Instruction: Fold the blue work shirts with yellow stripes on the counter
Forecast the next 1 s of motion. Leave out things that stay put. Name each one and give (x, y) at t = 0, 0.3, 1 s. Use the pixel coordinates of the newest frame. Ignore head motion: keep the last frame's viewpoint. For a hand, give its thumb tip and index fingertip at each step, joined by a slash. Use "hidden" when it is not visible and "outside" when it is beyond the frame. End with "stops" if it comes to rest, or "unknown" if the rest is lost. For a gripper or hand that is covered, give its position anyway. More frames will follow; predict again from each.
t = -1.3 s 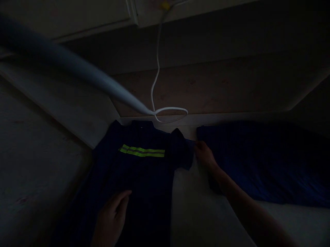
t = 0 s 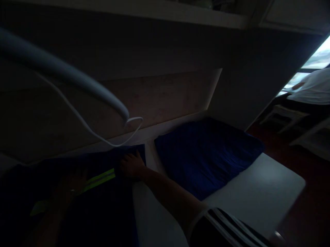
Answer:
blue work shirt with yellow stripe: (82, 204) (76, 219) (64, 240)
left hand: (84, 179)/(88, 169) (105, 181)/(103, 174) (169, 153)/(165, 155)
right hand: (119, 168)/(120, 162) (155, 160)/(152, 157) (214, 140)/(212, 140)

